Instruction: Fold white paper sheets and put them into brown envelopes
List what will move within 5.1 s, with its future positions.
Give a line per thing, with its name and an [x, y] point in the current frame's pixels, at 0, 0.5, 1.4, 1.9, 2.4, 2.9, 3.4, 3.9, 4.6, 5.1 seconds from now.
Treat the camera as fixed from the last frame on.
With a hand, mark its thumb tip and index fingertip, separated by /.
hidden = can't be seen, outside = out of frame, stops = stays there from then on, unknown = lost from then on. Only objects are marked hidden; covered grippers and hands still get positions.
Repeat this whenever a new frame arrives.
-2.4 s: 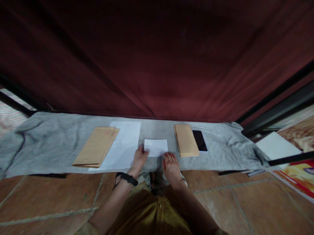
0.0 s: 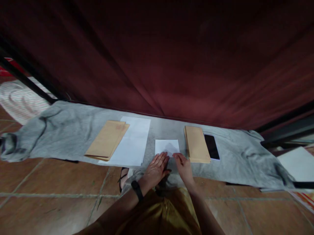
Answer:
left hand: [169, 171]/[169, 158] [165, 172]/[164, 158] [162, 173]/[161, 158] [161, 172]/[160, 158] [160, 172]/[160, 158] [165, 156]/[164, 146] [165, 152]/[162, 142] [164, 154]/[162, 144] stops
right hand: [174, 156]/[172, 156] [163, 155]/[162, 147] [172, 155]/[174, 146] [161, 151]/[160, 144] [166, 149]/[168, 141] [168, 150]/[170, 141] [169, 150]/[171, 142] [171, 152]/[174, 144] [176, 155]/[178, 146] [166, 159]/[166, 150]

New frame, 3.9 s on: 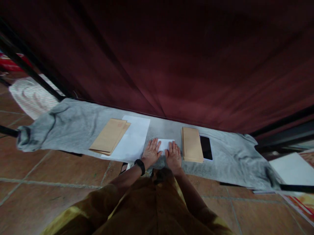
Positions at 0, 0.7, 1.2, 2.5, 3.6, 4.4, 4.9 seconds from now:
left hand: [161, 152]/[160, 142] [160, 151]/[160, 142] [160, 152]/[161, 143] [165, 166]/[166, 154] [160, 154]/[160, 145] [164, 152]/[160, 140] [163, 151]/[160, 140]
right hand: [167, 151]/[170, 143] [172, 154]/[174, 145] [162, 157]/[163, 148] [169, 156]/[168, 149] [166, 150]/[167, 142] [167, 151]/[172, 143] [169, 153]/[172, 144]

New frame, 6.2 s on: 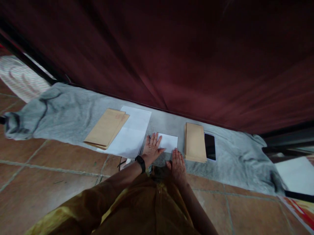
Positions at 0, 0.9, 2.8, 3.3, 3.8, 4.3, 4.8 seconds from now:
brown envelope: [106, 128] [106, 128] hidden [86, 118] [108, 128] stops
right hand: [167, 162]/[174, 151] [167, 152]/[169, 144] [166, 151]/[169, 142] stops

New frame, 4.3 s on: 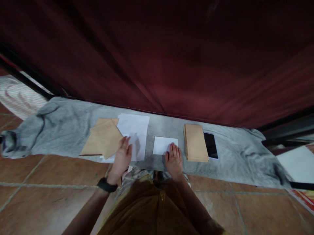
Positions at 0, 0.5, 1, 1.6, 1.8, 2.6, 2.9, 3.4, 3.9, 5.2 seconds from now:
left hand: [131, 147]/[131, 139] [166, 165]/[165, 152] [167, 169]/[164, 152] [161, 171]/[157, 154] [160, 166]/[158, 153] [166, 149]/[164, 139] [163, 150]/[164, 139] [165, 151]/[161, 140] [160, 152]/[158, 142] [158, 155]/[165, 150]

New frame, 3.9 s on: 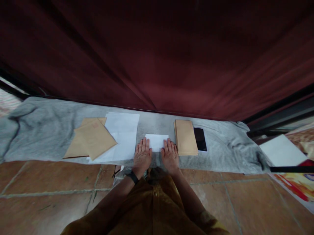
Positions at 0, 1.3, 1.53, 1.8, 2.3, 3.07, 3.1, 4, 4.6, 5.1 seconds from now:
folded white paper: [157, 143] [157, 143] [156, 142] [155, 140] [155, 147] [155, 149] [155, 149] [159, 149] stops
left hand: [150, 150]/[148, 140] [149, 153]/[155, 147] [150, 151]/[157, 147] [149, 147]/[153, 146] [146, 139]/[143, 141] [145, 143]/[143, 143] [146, 144]/[144, 143] [155, 159]/[158, 150] [158, 166]/[159, 151] [158, 165]/[159, 152]
right hand: [163, 150]/[165, 141] [162, 153]/[161, 145] [162, 153]/[161, 145] [166, 149]/[162, 145] [170, 143]/[169, 146] [167, 149]/[168, 150] [167, 149]/[168, 150] [168, 149]/[169, 146] [168, 151]/[168, 144] [169, 150]/[166, 145]

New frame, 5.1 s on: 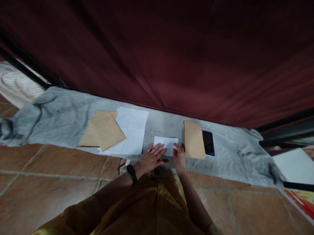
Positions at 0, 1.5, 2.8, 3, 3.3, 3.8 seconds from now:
brown envelope: [107, 131] [105, 130] [134, 136] [136, 136] [140, 140] [142, 150]
left hand: [163, 163]/[166, 151] [111, 149]/[115, 143] [146, 156]/[151, 148] [146, 156]/[151, 148] [142, 159]/[144, 138] [143, 165]/[150, 139]
right hand: [175, 150]/[173, 144] [173, 152]/[172, 145] [151, 146]/[149, 146] [151, 146]/[150, 145] [153, 147]/[151, 144] [158, 151]/[155, 147]

